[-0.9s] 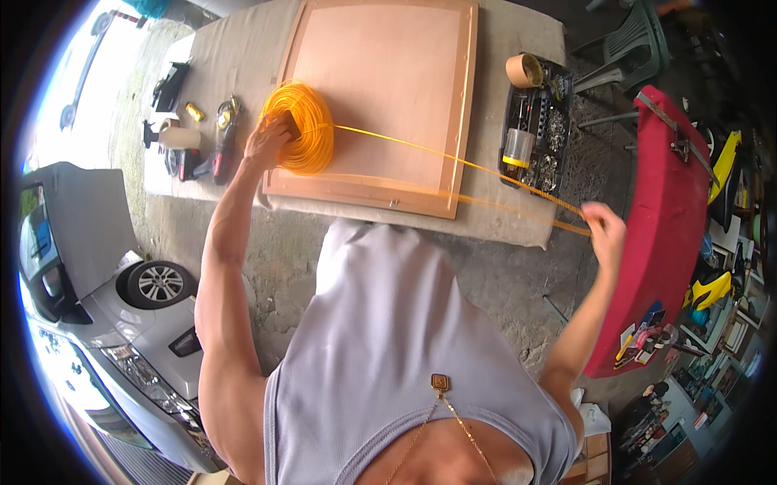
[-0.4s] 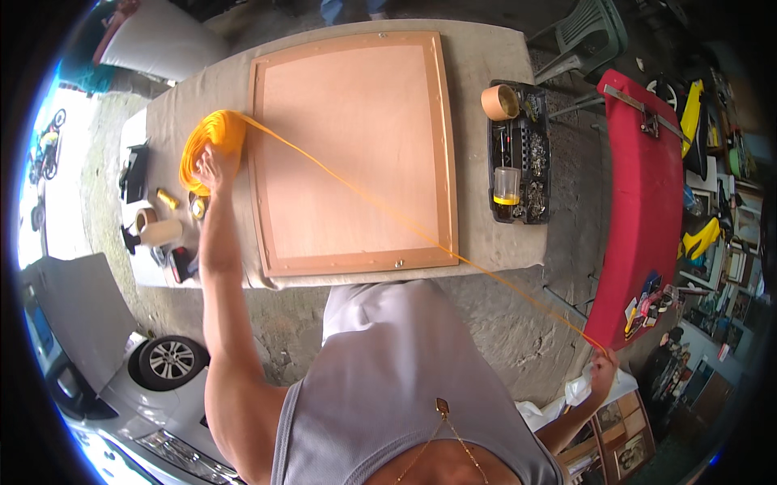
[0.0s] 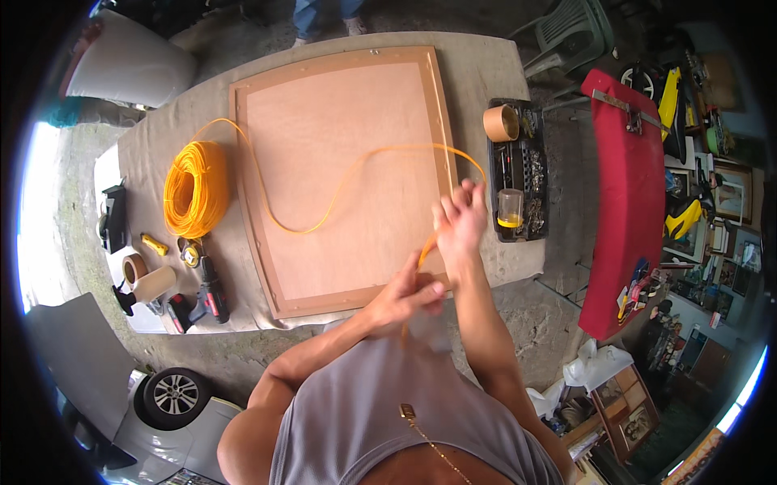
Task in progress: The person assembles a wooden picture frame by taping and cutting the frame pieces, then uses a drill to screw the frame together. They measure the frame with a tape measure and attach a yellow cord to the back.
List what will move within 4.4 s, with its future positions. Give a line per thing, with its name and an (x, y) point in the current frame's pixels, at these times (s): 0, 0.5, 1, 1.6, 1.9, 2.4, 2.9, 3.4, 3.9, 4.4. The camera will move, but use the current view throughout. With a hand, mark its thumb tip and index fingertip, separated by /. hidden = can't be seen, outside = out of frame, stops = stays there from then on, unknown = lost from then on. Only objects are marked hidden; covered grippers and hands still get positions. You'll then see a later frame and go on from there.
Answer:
loose length of yellow cord: (382, 150) (353, 184) (374, 169) (385, 166) (386, 165) (378, 159) (366, 165) (360, 160) stops
left hand: (436, 283)/(440, 261) (379, 114)/(385, 102) (380, 58)/(372, 54) (367, 54)/(377, 49) (368, 55)/(376, 50) (376, 64)/(368, 59) (378, 60)/(375, 67) (377, 57)/(377, 65) (372, 56)/(374, 61) (373, 55)/(376, 59)
right hand: (484, 185)/(467, 188) (400, 114)/(402, 111) (395, 82)/(399, 85) (397, 73)/(398, 75) (396, 66)/(398, 70) (377, 50)/(376, 52) (382, 46)/(377, 51) (385, 52)/(381, 58) (382, 58)/(381, 56) (384, 60)/(380, 56)

